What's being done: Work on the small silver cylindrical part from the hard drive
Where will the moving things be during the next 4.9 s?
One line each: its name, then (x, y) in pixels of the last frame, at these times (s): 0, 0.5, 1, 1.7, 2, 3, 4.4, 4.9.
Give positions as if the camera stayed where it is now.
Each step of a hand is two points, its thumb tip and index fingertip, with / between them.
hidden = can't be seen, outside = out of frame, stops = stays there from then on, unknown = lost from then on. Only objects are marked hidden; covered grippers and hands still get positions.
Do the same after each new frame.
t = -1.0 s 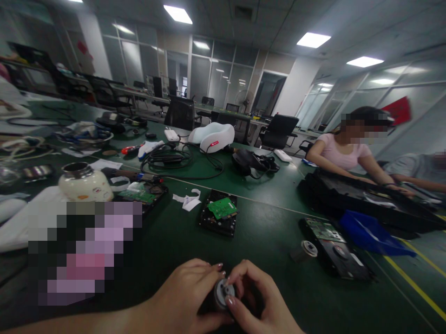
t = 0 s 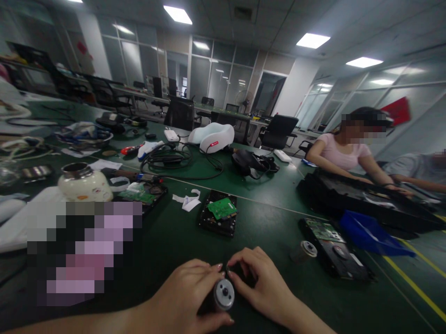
tiny metal screw: (227, 269) hidden hidden hidden (227, 284) (233, 283) hidden (227, 291)
right hand: (232, 273)/(229, 267) (229, 267)/(226, 264) (225, 290)/(220, 291) (239, 293)/(218, 282) (244, 281)/(231, 295) (228, 285)/(224, 282) (228, 294)/(220, 290) (231, 290)/(227, 283)

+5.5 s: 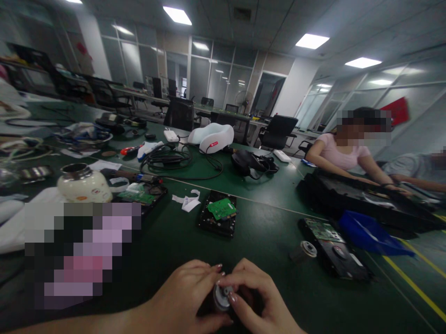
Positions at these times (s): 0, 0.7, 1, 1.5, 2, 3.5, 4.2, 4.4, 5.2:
tiny metal screw: (227, 289) hidden hidden hidden (224, 267) (226, 291) stops
right hand: (229, 294)/(217, 289) (227, 298)/(229, 299) (222, 296)/(229, 301) (230, 264)/(226, 261) (229, 266)/(225, 264) (234, 289)/(224, 277) (226, 299)/(222, 292) (228, 298)/(225, 292) (225, 301)/(223, 291)

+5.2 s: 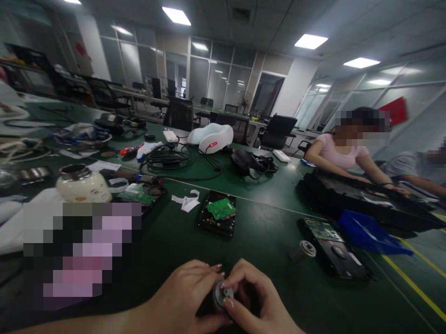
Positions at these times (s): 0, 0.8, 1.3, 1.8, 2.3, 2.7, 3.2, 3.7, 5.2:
tiny metal screw: (226, 291) (237, 271) (224, 264) (224, 290) (223, 289) (223, 289) (223, 289) (226, 289) hidden
left hand: (222, 316)/(228, 282) (224, 323)/(228, 279) (224, 322)/(228, 280) (224, 322)/(228, 283) (221, 312)/(231, 285) (215, 314)/(230, 281) (216, 316)/(229, 274) (221, 300)/(234, 284) (212, 260)/(215, 262)
right hand: (225, 301)/(222, 291) (233, 272)/(229, 270) (228, 268)/(224, 261) (230, 289)/(225, 287) (221, 306)/(217, 279) (210, 326)/(211, 262) (209, 320)/(208, 269) (211, 322)/(210, 271) (210, 323)/(217, 284)

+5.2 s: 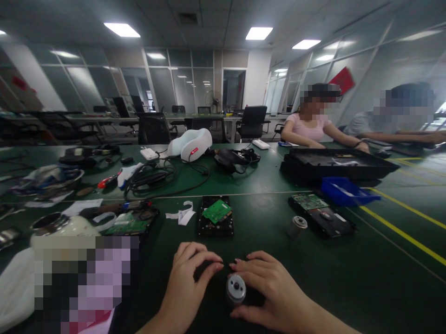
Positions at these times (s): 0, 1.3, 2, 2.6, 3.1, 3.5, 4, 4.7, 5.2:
left hand: (219, 262)/(223, 264) (229, 273)/(222, 274) (218, 265)/(219, 266) (230, 285)/(237, 272) (232, 285)/(223, 282) (234, 288)/(238, 275) (233, 286)/(234, 267) (219, 265)/(214, 262) (217, 267)/(221, 262)
right hand: (231, 321)/(229, 283) (231, 314)/(229, 285) (232, 314)/(230, 284) (232, 310)/(230, 283) (233, 309)/(230, 285) (233, 310)/(230, 285) (233, 308)/(232, 288) (232, 311)/(231, 285) (232, 313)/(229, 283)

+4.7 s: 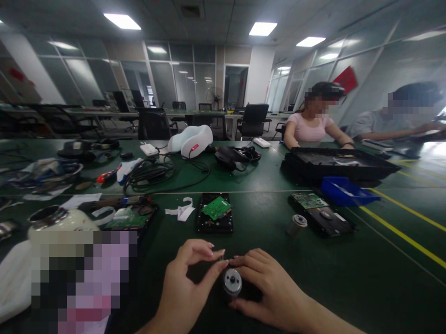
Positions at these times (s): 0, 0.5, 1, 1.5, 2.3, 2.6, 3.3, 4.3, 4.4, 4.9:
tiny metal screw: hidden hidden hidden hidden hidden (220, 249) (225, 258) (230, 277) (229, 277) hidden
left hand: (218, 261)/(213, 258) (215, 263)/(220, 259) (225, 275)/(227, 279) (232, 281)/(234, 271) (234, 280)/(221, 271) (217, 252)/(207, 252) (220, 262)/(224, 249) (224, 282)/(227, 280) stops

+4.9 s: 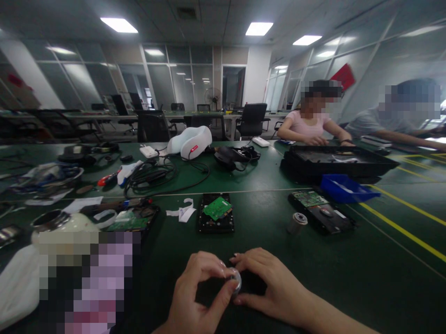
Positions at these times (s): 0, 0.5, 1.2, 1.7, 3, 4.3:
left hand: (226, 279)/(226, 279) (228, 278)/(239, 274) (228, 274)/(233, 270) (213, 253)/(216, 247) (224, 273)/(227, 266) (217, 265)/(215, 263)
right hand: (235, 308)/(233, 276) (235, 305)/(231, 274) (235, 301)/(232, 275) stops

